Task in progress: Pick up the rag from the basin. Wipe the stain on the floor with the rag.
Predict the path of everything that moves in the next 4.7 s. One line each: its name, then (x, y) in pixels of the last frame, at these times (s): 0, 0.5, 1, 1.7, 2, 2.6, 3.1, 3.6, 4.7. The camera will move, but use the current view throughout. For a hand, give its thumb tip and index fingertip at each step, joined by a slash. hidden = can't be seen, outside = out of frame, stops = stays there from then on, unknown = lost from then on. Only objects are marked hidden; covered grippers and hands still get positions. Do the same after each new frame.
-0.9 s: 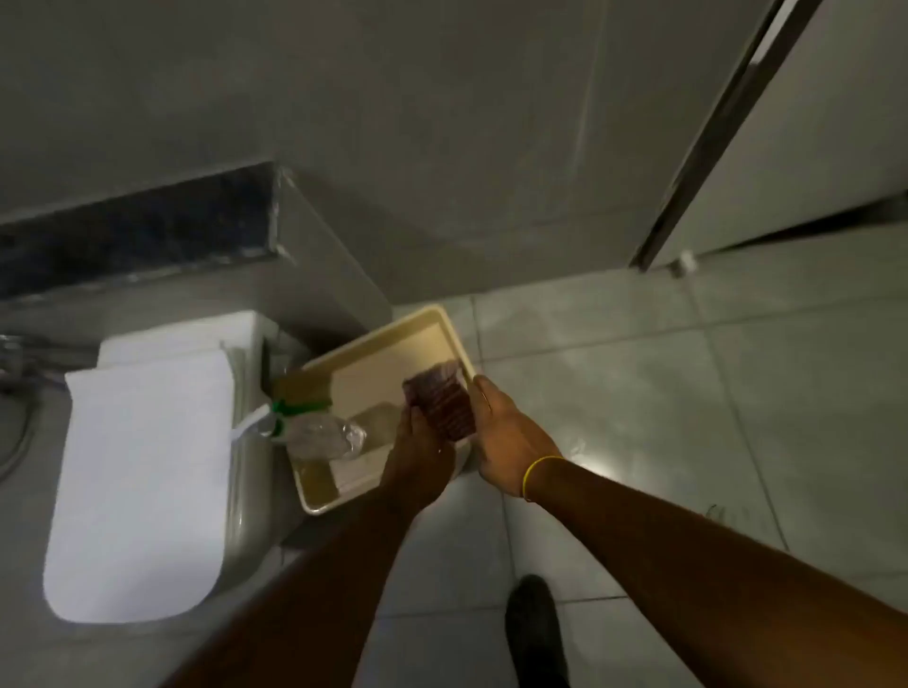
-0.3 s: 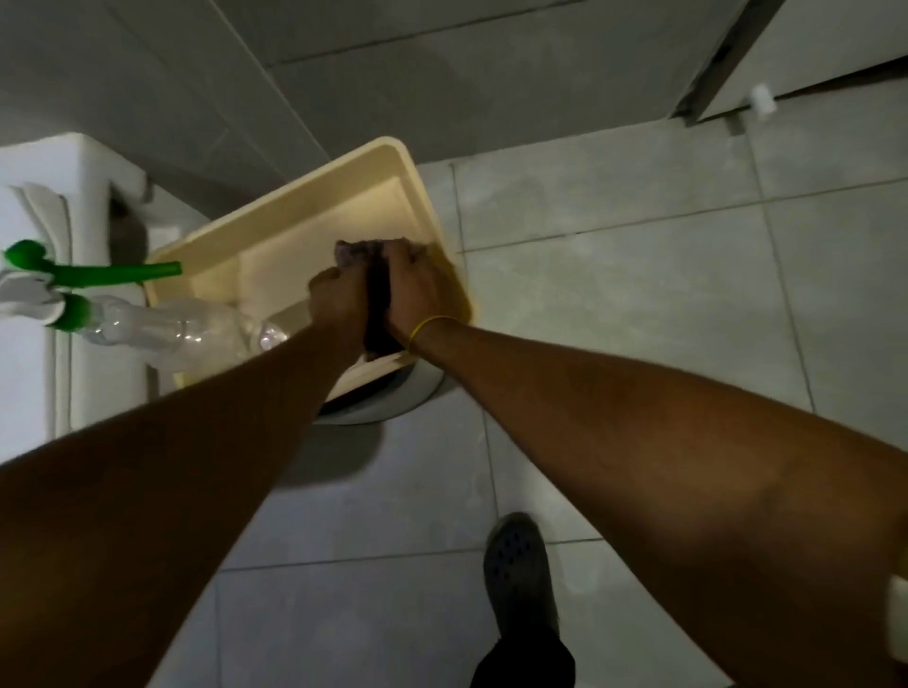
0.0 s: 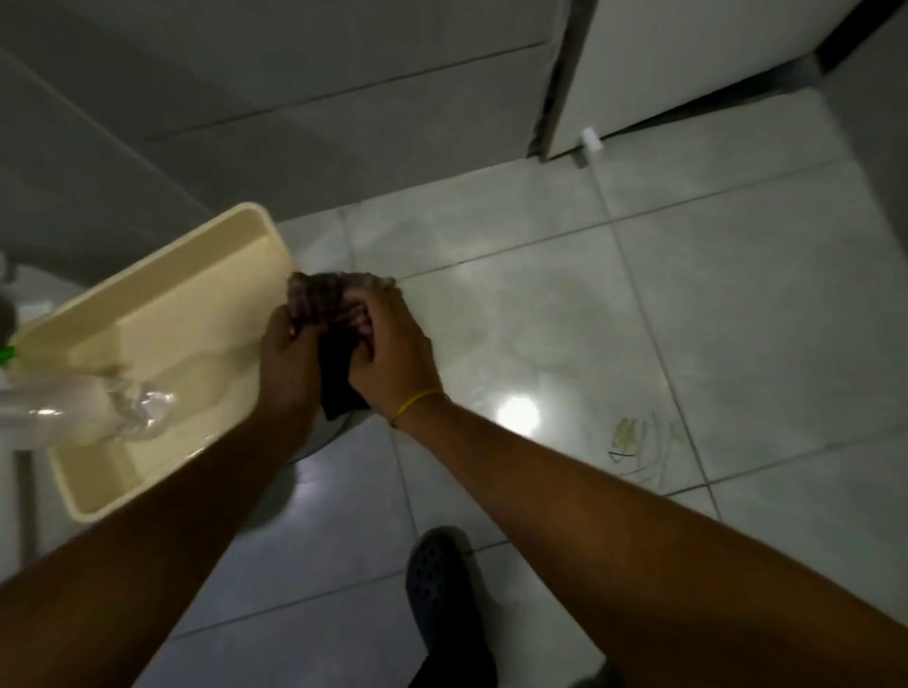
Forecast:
red checked rag: (336, 333) (603, 482) (585, 443) (695, 474) (672, 467) (705, 465) (606, 504) (663, 429) (645, 509)
left hand: (339, 340)/(346, 312) (596, 486)/(590, 477) (569, 506)/(551, 463) (575, 508)/(552, 461) stops
right hand: (377, 357)/(366, 305) (603, 480)/(593, 474) (578, 456)/(601, 422) (678, 490)/(714, 474) (642, 484)/(677, 467) (673, 467)/(713, 457) (576, 526)/(604, 495) (624, 438)/(663, 425) (619, 536)/(643, 498)

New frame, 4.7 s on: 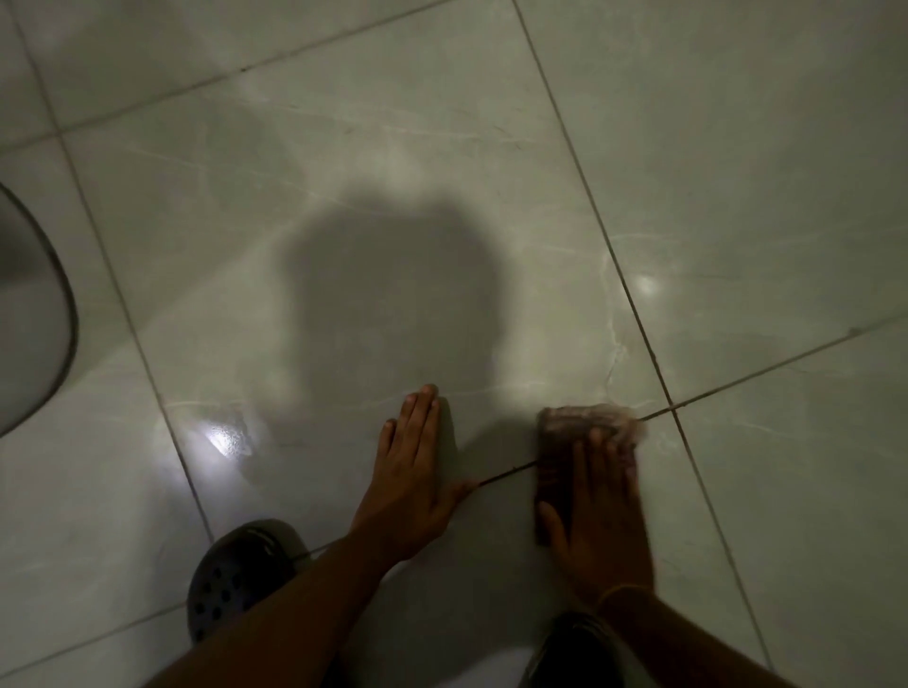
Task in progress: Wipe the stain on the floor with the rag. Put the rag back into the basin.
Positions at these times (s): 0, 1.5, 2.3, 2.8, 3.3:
red checked rag: (585, 457) (526, 378) hidden outside outside
left hand: (473, 475)/(433, 399) (525, 399)/(505, 402) unknown
right hand: (544, 501)/(581, 440) (546, 408)/(579, 374) unknown

